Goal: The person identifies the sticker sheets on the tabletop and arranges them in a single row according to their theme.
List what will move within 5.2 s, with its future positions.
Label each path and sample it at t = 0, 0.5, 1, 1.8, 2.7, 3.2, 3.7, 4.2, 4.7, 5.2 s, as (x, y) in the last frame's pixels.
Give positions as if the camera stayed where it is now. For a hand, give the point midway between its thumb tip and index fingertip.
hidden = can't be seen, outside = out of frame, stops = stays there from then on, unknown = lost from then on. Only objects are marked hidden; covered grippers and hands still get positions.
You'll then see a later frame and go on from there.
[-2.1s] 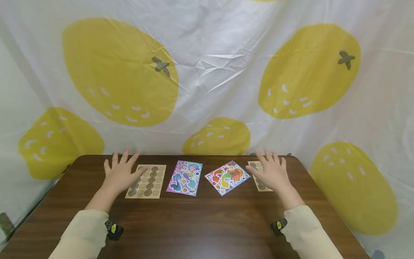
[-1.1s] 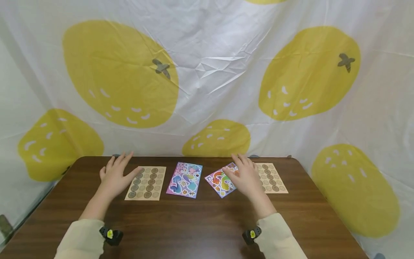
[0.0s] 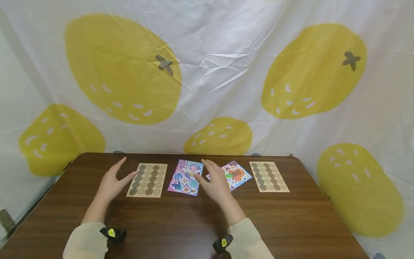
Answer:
left hand: (137, 162) (136, 167) (140, 171) (142, 175) (143, 174) (142, 172) (143, 173) stops
right hand: (201, 164) (188, 172) (180, 179) (170, 186) (164, 184) (162, 181) stops

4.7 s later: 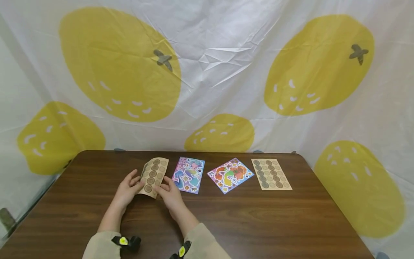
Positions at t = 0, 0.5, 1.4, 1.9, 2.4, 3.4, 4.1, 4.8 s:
kraft sheet of round stickers: (153, 177) (152, 177) (151, 177) (149, 179) (145, 181) (143, 194) (139, 209) (138, 219)
left hand: (146, 172) (146, 172) (147, 173) (145, 175) (142, 176) (133, 186) (130, 198) (131, 205)
right hand: (164, 179) (162, 179) (168, 177) (165, 178) (163, 178) (166, 188) (163, 198) (164, 205)

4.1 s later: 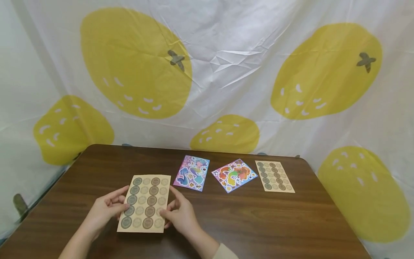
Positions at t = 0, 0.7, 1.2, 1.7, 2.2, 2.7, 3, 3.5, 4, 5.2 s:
kraft sheet of round stickers: (146, 203) (144, 212) (142, 214) (139, 217) (138, 219) (138, 221) stops
left hand: (137, 192) (137, 199) (137, 202) (134, 205) (134, 207) (133, 208) (134, 208) (136, 209) (135, 209) (138, 200)
right hand: (169, 194) (169, 200) (167, 203) (164, 207) (161, 210) (159, 212) (160, 213) (159, 212) (158, 212) (167, 205)

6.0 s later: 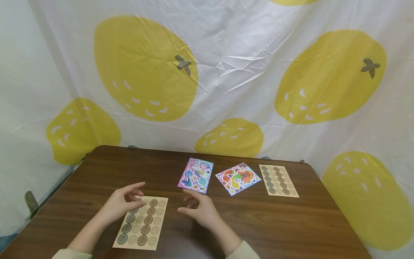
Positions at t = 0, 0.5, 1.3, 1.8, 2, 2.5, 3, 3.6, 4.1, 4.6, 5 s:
left hand: (151, 188) (167, 184) (190, 180) (202, 180) (208, 181) (221, 185) (231, 185) (241, 182) (252, 184) (257, 185) (263, 185)
right hand: (184, 195) (198, 191) (221, 184) (237, 183) (243, 183) (260, 183) (277, 181) (292, 178) (297, 180) stops

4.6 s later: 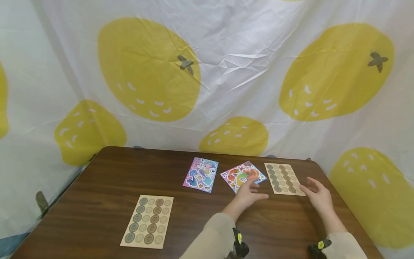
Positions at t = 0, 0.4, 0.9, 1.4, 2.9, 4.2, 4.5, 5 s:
kraft sheet of round stickers: (285, 179) (285, 179) (285, 179) (284, 178) (278, 175) (284, 169) (282, 168) (281, 167)
left hand: (262, 183) (269, 184) (274, 184) (275, 185) (275, 185) (268, 174) (265, 174) (263, 171)
right hand: (301, 178) (302, 179) (300, 179) (298, 180) (286, 183) (292, 178) stops

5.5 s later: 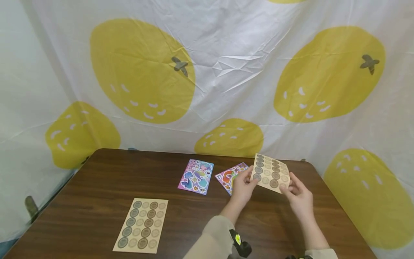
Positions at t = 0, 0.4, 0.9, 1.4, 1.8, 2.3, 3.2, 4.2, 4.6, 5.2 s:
kraft sheet of round stickers: (271, 172) (269, 172) (264, 169) (260, 170) (255, 172) (249, 175) (233, 185) (216, 196) (209, 199) (200, 205)
left hand: (255, 170) (253, 170) (249, 169) (245, 168) (240, 168) (234, 172) (220, 181) (203, 187) (196, 187) (187, 191)
right hand: (284, 176) (282, 175) (279, 174) (274, 175) (270, 176) (266, 176) (251, 183) (235, 191) (227, 193) (218, 197)

